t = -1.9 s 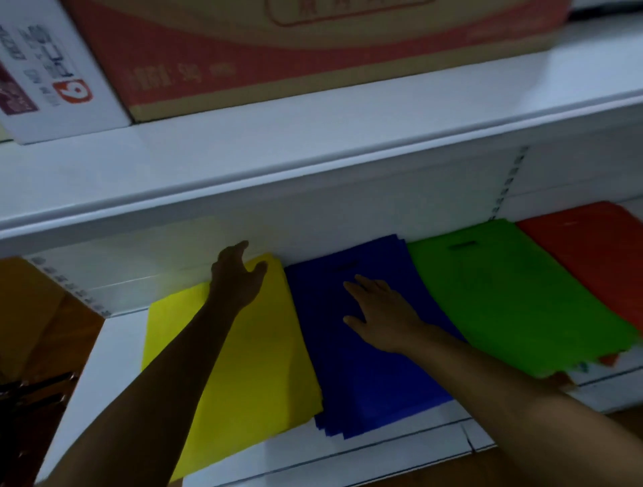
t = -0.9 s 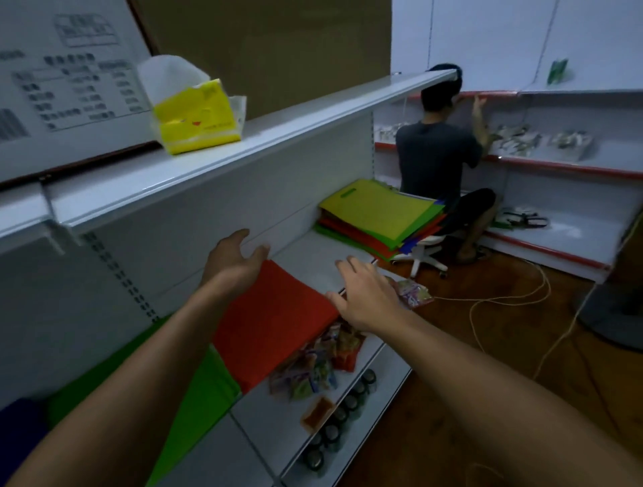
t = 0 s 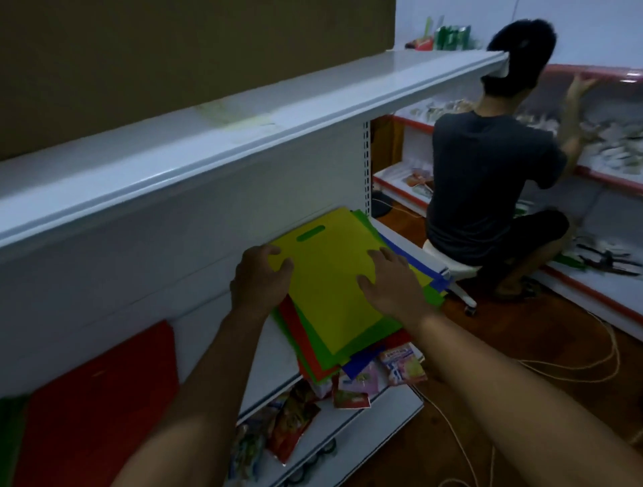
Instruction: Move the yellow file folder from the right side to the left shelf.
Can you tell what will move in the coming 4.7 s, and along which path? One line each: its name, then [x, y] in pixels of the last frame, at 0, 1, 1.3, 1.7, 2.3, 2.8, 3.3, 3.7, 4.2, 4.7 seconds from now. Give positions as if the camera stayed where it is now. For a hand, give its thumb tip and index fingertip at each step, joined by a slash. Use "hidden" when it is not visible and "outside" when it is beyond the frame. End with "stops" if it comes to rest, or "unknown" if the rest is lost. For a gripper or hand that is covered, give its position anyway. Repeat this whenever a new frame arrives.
yellow flat bag with cut-out handle: [337, 276] [321, 305] [296, 292] [162, 391] outside outside hidden outside outside outside
left hand: [291, 257]/[280, 251] [282, 283]/[279, 281] [244, 270]/[243, 264] [60, 370]/[33, 334] outside unknown
right hand: [357, 276]/[370, 248] [364, 279]/[368, 255] [336, 270]/[347, 239] [228, 328]/[208, 290] outside outside outside outside outside outside

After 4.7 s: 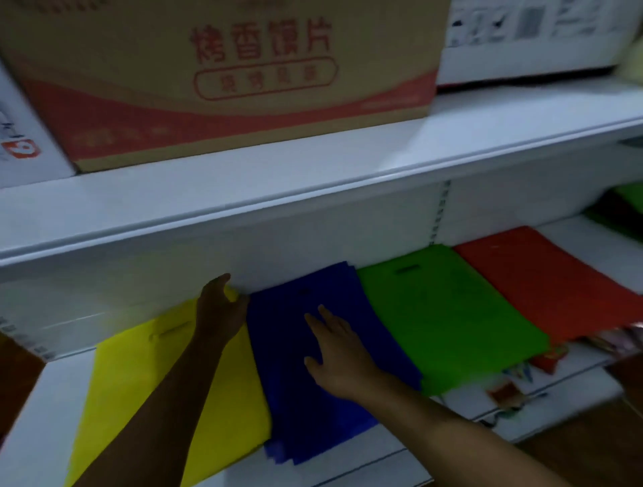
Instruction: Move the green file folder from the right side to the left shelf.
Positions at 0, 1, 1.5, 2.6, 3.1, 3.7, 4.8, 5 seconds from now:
green flat bag with cut-out handle: [633, 198] [633, 198] [633, 198] outside outside outside [583, 270] [576, 289]
left hand: [246, 294]/[228, 276] outside/[638, 187] outside outside outside outside [532, 243]/[503, 224] [508, 266]/[477, 244]
right hand: [302, 353]/[309, 307] outside outside outside outside outside [620, 247]/[597, 227] [599, 264]/[576, 242]

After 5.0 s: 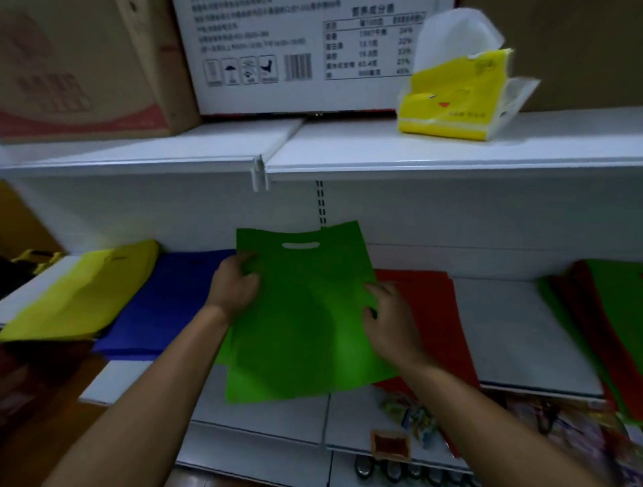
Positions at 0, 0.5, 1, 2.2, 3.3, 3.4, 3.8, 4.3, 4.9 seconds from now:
green flat bag with cut-out handle: [304, 314] [274, 318] [276, 319] [265, 304] stops
green flat bag with cut-out handle: [623, 306] [623, 306] [623, 306] [623, 306] [596, 343] [597, 342] [587, 341] [591, 344] [556, 333]
left hand: [256, 274]/[254, 251] [228, 285]/[232, 270] [248, 293]/[244, 287] [571, 265]/[536, 235] outside/[628, 300] outside/[620, 299] [632, 316]/[616, 307] [627, 303]/[631, 297] [547, 263]/[539, 257]
right hand: [367, 307]/[365, 281] [314, 315]/[321, 293] [301, 320]/[316, 298] [580, 357]/[605, 322] outside outside outside outside outside

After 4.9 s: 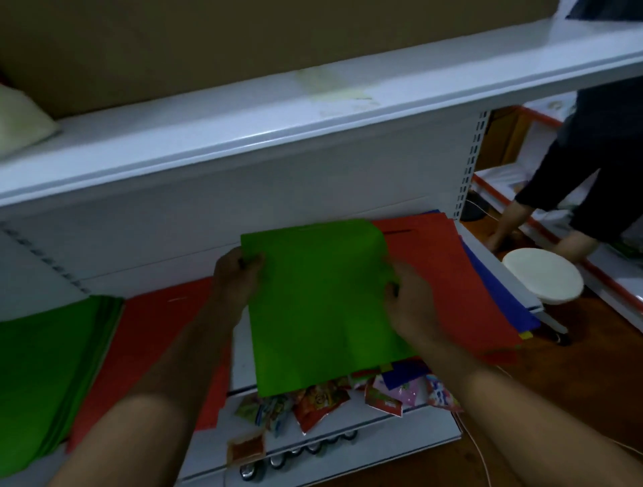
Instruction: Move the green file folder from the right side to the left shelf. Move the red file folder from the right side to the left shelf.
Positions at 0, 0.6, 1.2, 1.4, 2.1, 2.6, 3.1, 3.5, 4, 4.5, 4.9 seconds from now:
green flat bag with cut-out handle: [321, 306] [137, 342] outside outside outside outside stops
red flat bag with cut-out handle: [442, 286] [442, 286] [442, 286] [442, 286] [442, 286] [442, 286] [442, 286] [442, 286] [400, 292] [384, 300] [379, 301]
left hand: [262, 254]/[261, 248] [44, 296]/[53, 266] outside outside outside [19, 326]/[2, 293] [146, 283]/[133, 248] [262, 235]/[249, 207] [353, 244]/[341, 230] [365, 269]/[352, 256] [361, 267]/[353, 256]
right hand: [391, 282]/[384, 253] [202, 309]/[201, 284] [66, 368]/[68, 328] [43, 380]/[53, 340] [39, 403]/[63, 357] [54, 390]/[84, 340] [195, 357]/[222, 307] [309, 309]/[336, 268] [422, 289]/[452, 263] [431, 296]/[455, 268] [427, 297]/[451, 263]

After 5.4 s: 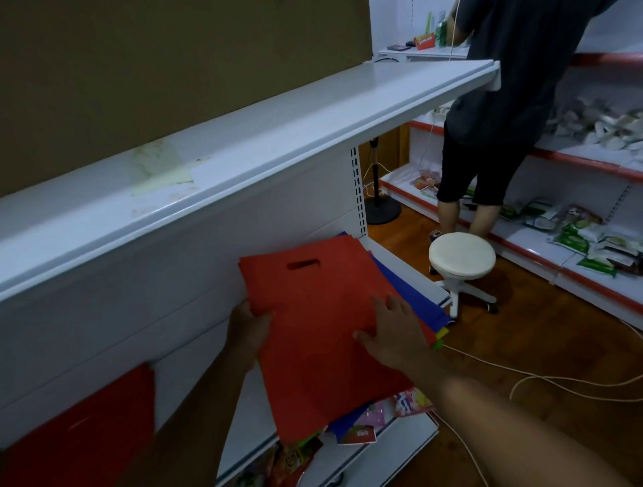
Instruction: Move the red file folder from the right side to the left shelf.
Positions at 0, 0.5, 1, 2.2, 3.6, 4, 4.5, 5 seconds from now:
red flat bag with cut-out handle: [320, 336] [306, 332] [238, 345] [74, 471] outside [80, 462] stops
red flat bag with cut-out handle: hidden hidden [351, 308] [351, 308] [351, 308] [351, 308] [351, 308] [326, 322]
left hand: [278, 310]/[274, 297] [246, 301]/[246, 278] [158, 317]/[154, 296] outside outside outside [75, 360]/[82, 332] [250, 305]/[241, 302]
right hand: [351, 329]/[372, 287] [346, 315]/[363, 298] [282, 331]/[278, 314] [96, 460]/[110, 438] [80, 463]/[105, 401] [117, 453]/[151, 388] [205, 381]/[231, 337] [345, 311]/[360, 284]

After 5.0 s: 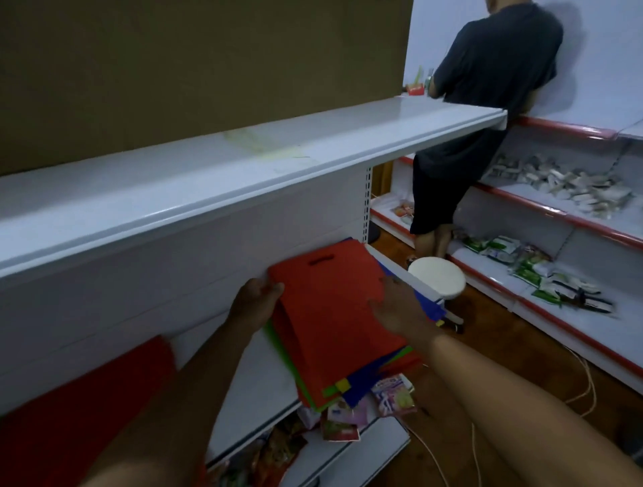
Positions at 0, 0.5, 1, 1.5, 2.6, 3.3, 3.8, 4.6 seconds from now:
red flat bag with cut-out handle: [337, 311] [337, 314] [333, 321] [329, 296] [93, 444] [103, 464] [110, 443] [110, 443]
left hand: [282, 283]/[268, 283] [309, 291]/[295, 297] [309, 291]/[294, 291] [284, 281]/[288, 269] outside [19, 463]/[10, 425] [156, 334]/[129, 314] [307, 301]/[289, 294]
right hand: [364, 295]/[375, 276] [374, 303]/[379, 282] [372, 304]/[375, 279] [368, 278]/[377, 252] [152, 393]/[154, 358] [139, 443]/[146, 385] [245, 339]/[255, 304] [371, 300]/[380, 272]

